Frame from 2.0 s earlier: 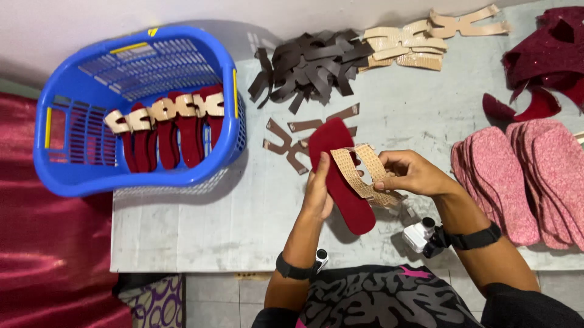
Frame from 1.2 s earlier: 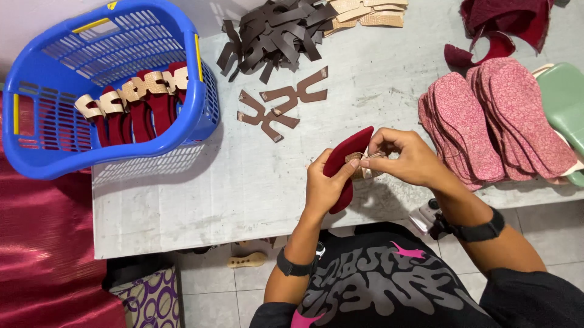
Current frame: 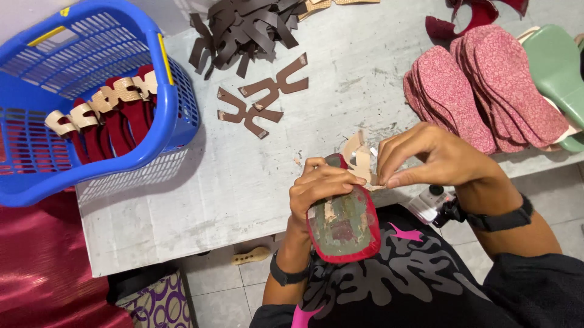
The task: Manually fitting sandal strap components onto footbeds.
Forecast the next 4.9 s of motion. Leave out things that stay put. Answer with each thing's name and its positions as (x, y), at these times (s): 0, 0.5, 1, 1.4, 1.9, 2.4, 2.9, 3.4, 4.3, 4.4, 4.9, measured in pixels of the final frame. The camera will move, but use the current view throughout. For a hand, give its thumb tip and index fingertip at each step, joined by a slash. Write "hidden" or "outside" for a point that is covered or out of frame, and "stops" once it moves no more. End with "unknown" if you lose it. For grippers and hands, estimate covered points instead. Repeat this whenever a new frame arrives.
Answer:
dark red sandal footbed: (341, 214) (327, 206) (324, 166) (330, 180) (320, 149) (318, 150) (306, 143) (302, 150) (286, 124) (286, 123) (283, 121)
tan textured H-shaped strap: (360, 159) (364, 190) (365, 166) (369, 147) (360, 146) (357, 149) (365, 127) (362, 88) (335, 4) (328, 8) (328, 8)
left hand: (356, 204)/(349, 189) (356, 201)/(335, 166) (348, 164)/(334, 150) (355, 164)/(342, 156) (341, 146)/(330, 133) (334, 145)/(322, 130) (313, 136)/(313, 124) (304, 141)/(306, 130) (286, 113)/(289, 105) (285, 111)/(288, 104) (280, 105)/(286, 100)
right hand: (392, 188)/(387, 184) (380, 201)/(374, 196) (376, 167)/(369, 165) (376, 148)/(371, 149) (377, 137)/(365, 128) (368, 137)/(356, 123) (375, 124)/(371, 122) (374, 66)/(371, 65) outside outside outside

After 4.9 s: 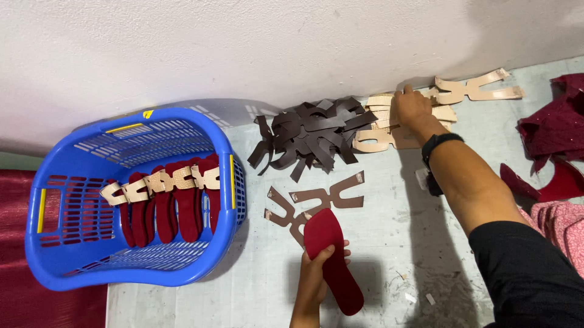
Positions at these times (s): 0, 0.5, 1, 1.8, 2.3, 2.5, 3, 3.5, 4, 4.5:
dark red sandal footbed: (332, 261) (340, 265) (354, 275) (384, 320) outside outside outside outside outside outside
cream textured H-shaped strap: (396, 107) (405, 95) (427, 211) (397, 274) outside outside outside outside outside outside
left hand: (332, 245)/(337, 234) (341, 251)/(345, 237) (344, 257)/(335, 239) (361, 296)/(372, 278) outside/(401, 327) outside outside outside outside outside/(385, 323)
right hand: (401, 104)/(401, 97) (412, 103)/(416, 97) (449, 209)/(442, 203) (424, 282)/(422, 277) outside/(441, 317) outside/(439, 324) outside outside outside outside

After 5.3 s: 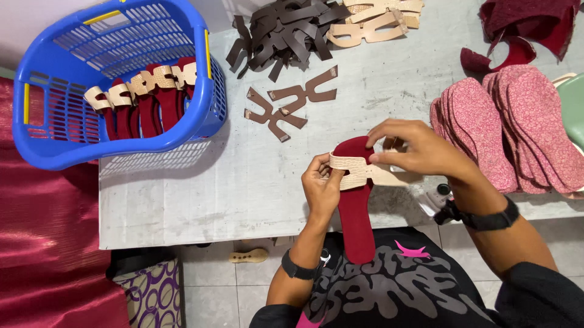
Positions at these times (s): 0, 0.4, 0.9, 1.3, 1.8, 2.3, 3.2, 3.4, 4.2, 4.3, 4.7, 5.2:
dark red sandal footbed: (354, 199) (350, 182) (346, 161) (350, 161) (352, 168) (351, 184) (347, 194) (341, 196) (337, 197) (337, 198) (334, 198) (351, 186)
cream textured H-shaped strap: (361, 171) (358, 163) (357, 166) (357, 173) (359, 171) (359, 171) (364, 180) (364, 186) (361, 185) (362, 186) (357, 190) (375, 172)
left hand: (342, 162)/(338, 155) (339, 161)/(332, 153) (338, 155)/(330, 148) (342, 158)/(335, 150) (347, 157)/(341, 150) (345, 155)/(343, 146) (352, 161)/(348, 153) (353, 162)/(352, 156) (352, 162)/(349, 159) (353, 162)/(350, 158) (349, 165)/(347, 160) (331, 167)/(326, 145)
right hand: (373, 165)/(368, 152) (377, 140)/(379, 122) (379, 140)/(378, 119) (373, 153)/(363, 134) (369, 156)/(363, 142) (363, 156)/(362, 145) (365, 166)/(363, 160) (364, 173)/(360, 167) (364, 175)/(366, 170) (363, 175)/(362, 169) (359, 177)/(357, 170) (382, 160)/(382, 159)

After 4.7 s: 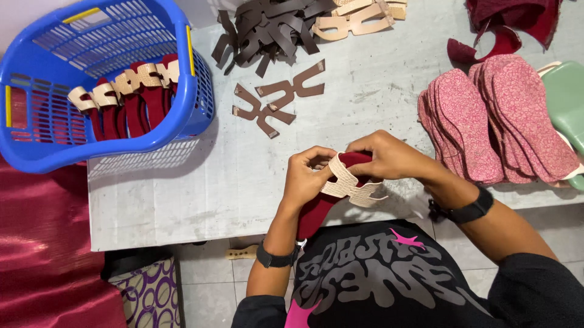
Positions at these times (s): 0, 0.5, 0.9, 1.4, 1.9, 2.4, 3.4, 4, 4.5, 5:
dark red sandal footbed: (327, 195) (343, 182) (348, 184) (350, 186) (347, 194) (344, 189) (329, 157) (331, 160) (343, 159) (343, 161)
cream textured H-shaped strap: (349, 186) (367, 167) (372, 169) (366, 170) (359, 174) (355, 175) (320, 135) (321, 137) (333, 138) (332, 142)
left hand: (341, 161)/(339, 156) (322, 164)/(316, 141) (345, 172)/(343, 152) (341, 168)/(341, 157) (344, 173)/(346, 165) (338, 171)/(340, 167) (310, 146)/(309, 141) (315, 146)/(314, 143) (327, 149)/(324, 155) (325, 150)/(325, 153)
right hand: (351, 172)/(349, 166) (373, 154)/(374, 153) (377, 152)/(378, 155) (374, 158)/(373, 155) (365, 159)/(366, 159) (362, 167)/(358, 154) (349, 146)/(351, 117) (343, 145)/(349, 122) (348, 138)/(348, 125) (347, 139)/(343, 134)

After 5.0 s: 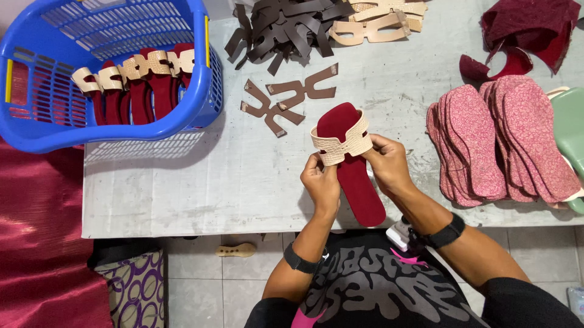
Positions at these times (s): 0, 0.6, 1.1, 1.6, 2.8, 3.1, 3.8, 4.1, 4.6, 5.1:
dark red sandal footbed: (351, 166) (350, 168) (381, 174) (390, 190) (383, 192) (385, 190) (389, 192) (393, 194) (389, 178) (369, 177)
cream textured H-shaped strap: (343, 145) (341, 146) (365, 161) (368, 186) (358, 187) (364, 185) (373, 186) (374, 185) (375, 165) (353, 161)
left hand: (334, 153)/(334, 156) (337, 154)/(337, 149) (331, 171)/(333, 139) (357, 179)/(356, 170) (345, 181)/(346, 175) (351, 178)/(352, 166) (362, 175)/(363, 170) (362, 174)/(364, 173) (357, 158)/(356, 155) (335, 151)/(334, 144)
right hand: (359, 144)/(354, 139) (354, 150)/(349, 145) (378, 148)/(373, 149) (380, 176)/(378, 173) (371, 184)/(367, 179) (372, 177)/(367, 175) (380, 176)/(374, 171) (381, 182)/(376, 177) (382, 162)/(378, 159) (359, 157)/(352, 151)

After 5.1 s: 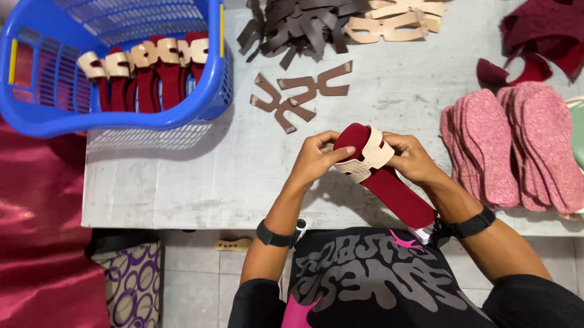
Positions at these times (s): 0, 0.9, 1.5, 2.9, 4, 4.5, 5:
dark red sandal footbed: (383, 177) (242, 163) (189, 123) (61, 21) (155, 83) (138, 80) (138, 80)
cream textured H-shaped strap: (368, 159) (230, 153) (177, 94) outside (147, 62) (131, 59) (131, 59)
left hand: (351, 149)/(349, 142) (224, 139)/(230, 130) (191, 143)/(200, 130) (122, 148)/(136, 145) (126, 176)/(141, 174) (122, 174)/(135, 170) (138, 148)/(151, 145)
right hand: (373, 156)/(366, 149) (263, 151)/(262, 144) (213, 104)/(213, 94) outside (162, 52)/(159, 49) (138, 40)/(140, 33) outside

